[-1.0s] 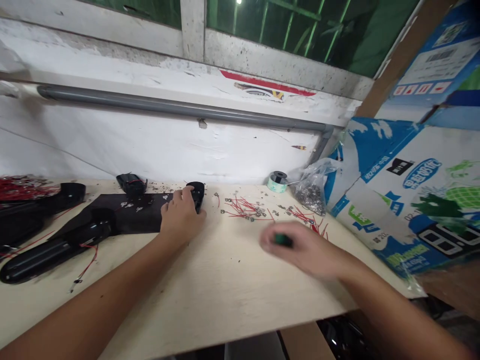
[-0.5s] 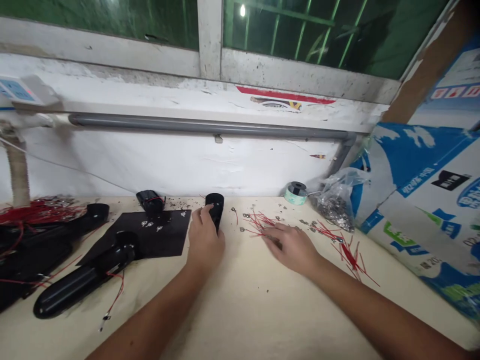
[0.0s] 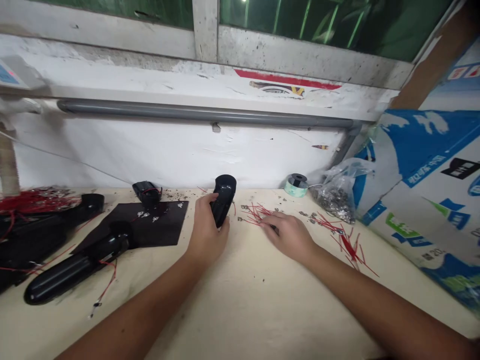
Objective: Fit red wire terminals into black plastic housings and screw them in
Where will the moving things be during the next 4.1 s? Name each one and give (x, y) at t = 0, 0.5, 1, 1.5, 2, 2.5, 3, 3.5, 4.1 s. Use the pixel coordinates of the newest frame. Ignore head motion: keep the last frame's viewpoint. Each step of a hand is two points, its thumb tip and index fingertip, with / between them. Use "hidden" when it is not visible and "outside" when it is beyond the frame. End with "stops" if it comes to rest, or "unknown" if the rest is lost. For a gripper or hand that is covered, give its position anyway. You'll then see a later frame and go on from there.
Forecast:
black plastic housing: (222, 200) (242, 216) (260, 240) (258, 248) (261, 257) (267, 250) (270, 254) (267, 254) (265, 255)
small green tool: (275, 230) (303, 202) (303, 205) (295, 208) (286, 211) (275, 215) (264, 230) stops
red wire with metal terminal: (250, 222) (296, 226) (298, 228) (260, 218) (247, 219) (247, 229) (249, 234) stops
left hand: (225, 216)/(217, 196) (237, 234)/(239, 209) (248, 257)/(262, 224) (254, 235)/(255, 227) (252, 221)/(250, 228) (252, 229)/(250, 235) (253, 235)/(253, 242) (256, 238)/(256, 247) (254, 235)/(256, 243)
right hand: (265, 223)/(261, 224) (290, 198)/(289, 202) (290, 200)/(289, 204) (276, 221)/(271, 219) (261, 237)/(258, 227) (269, 216)/(265, 213) (258, 226)/(258, 232) stops

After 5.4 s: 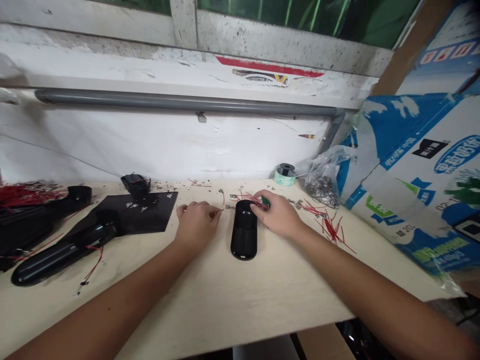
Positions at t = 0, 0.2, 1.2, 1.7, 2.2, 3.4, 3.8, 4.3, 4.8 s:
black plastic housing: (244, 230) (251, 231) (248, 212) (242, 215) (147, 212) (149, 209) stops
black plastic housing with red lead: (64, 254) (64, 254) (64, 254) (63, 252) (100, 204) (252, 232) (253, 222) stops
red wire with metal terminal: (223, 208) (208, 213) (208, 213) (208, 213) (208, 213) (208, 213) (225, 208) (232, 213) hidden
left hand: (219, 211)/(222, 216) (215, 209)/(217, 208) (190, 199)/(193, 194) (114, 214)/(119, 212) (106, 166)/(106, 165) (219, 207)/(223, 204) (221, 211)/(221, 215) (234, 215)/(238, 213) (247, 232)/(250, 231)
right hand: (254, 205)/(255, 200) (256, 206)/(258, 214) (268, 196)/(271, 206) (262, 198)/(266, 209) (174, 196)/(183, 198) (251, 206)/(256, 216) (261, 203)/(262, 211) (261, 203)/(260, 210) (259, 197)/(260, 209)

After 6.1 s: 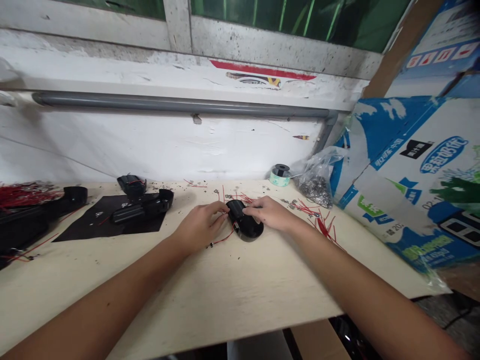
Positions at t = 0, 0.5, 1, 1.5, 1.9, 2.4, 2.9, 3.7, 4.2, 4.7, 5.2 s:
black plastic housing with red lead: (245, 221) (239, 222) (234, 221) (231, 223) stops
red wire with metal terminal: (224, 200) (222, 203) (227, 207) (229, 211) (228, 214) (229, 214) hidden hidden hidden hidden hidden
left hand: (225, 216)/(230, 212) (225, 204)/(221, 196) (231, 207)/(230, 213) (234, 209)/(233, 213) (233, 216)/(233, 214) (231, 213)/(232, 213) (231, 212)/(232, 214) (230, 214)/(233, 218) (230, 213)/(232, 216) (230, 213)/(233, 218) (229, 215)/(231, 222)

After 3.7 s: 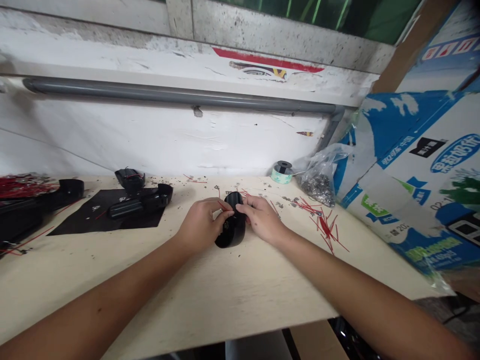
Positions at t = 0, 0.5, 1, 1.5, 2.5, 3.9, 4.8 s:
black plastic housing with red lead: (232, 221) (233, 221) (233, 221) (233, 223) (233, 220) (227, 210) (227, 214)
small green tool: hidden hidden hidden hidden hidden (251, 194) (239, 214)
left hand: (231, 210)/(233, 215) (231, 209)/(233, 213) (231, 210)/(233, 215) (230, 211)/(232, 219) (234, 209)/(232, 214) (230, 200)/(233, 200) (233, 203)/(234, 198)
right hand: (237, 206)/(246, 215) (238, 205)/(247, 215) (238, 206)/(247, 215) (238, 206)/(247, 216) (238, 204)/(247, 215) (247, 193)/(248, 191) (234, 206)/(239, 205)

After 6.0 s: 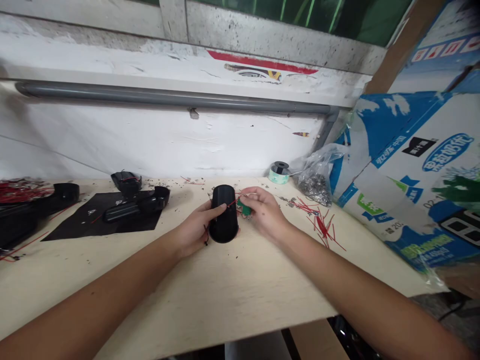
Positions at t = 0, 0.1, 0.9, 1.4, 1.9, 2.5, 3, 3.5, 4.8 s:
black plastic housing with red lead: (223, 214) (225, 216) (227, 221) (227, 222) (226, 225) (232, 235) (233, 241) (232, 245) (228, 231)
small green tool: (245, 208) (249, 205) (248, 215) (248, 217) (247, 222) (240, 208) (241, 208) (240, 207) hidden
red wire with metal terminal: (234, 202) (234, 206) (235, 213) (235, 214) (234, 217) (241, 227) (248, 231) (247, 235) (239, 223)
left hand: (229, 206)/(232, 203) (231, 207)/(234, 206) (223, 202)/(219, 198) (225, 202)/(220, 204) (225, 204)/(223, 206) (232, 208)/(230, 217) (236, 213)/(235, 222) (236, 219)/(237, 230) (227, 207)/(227, 212)
right hand: (239, 199)/(242, 195) (243, 197)/(243, 187) (241, 209)/(242, 205) (241, 209)/(241, 208) (239, 215)/(237, 217) (236, 200)/(238, 199) (232, 205)/(232, 205) (230, 209)/(232, 208) (246, 199)/(245, 205)

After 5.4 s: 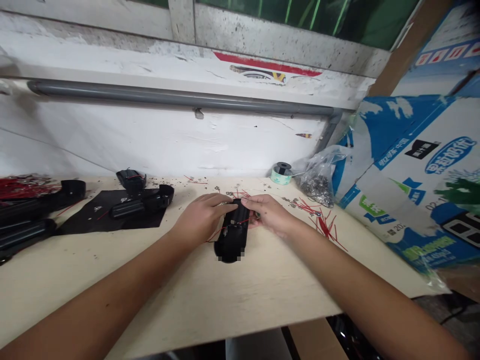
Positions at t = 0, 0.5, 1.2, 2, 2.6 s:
left hand: (221, 211)/(238, 206) (222, 208)/(226, 207) (232, 213)/(238, 216) (228, 216)/(235, 220) (237, 219)/(235, 222)

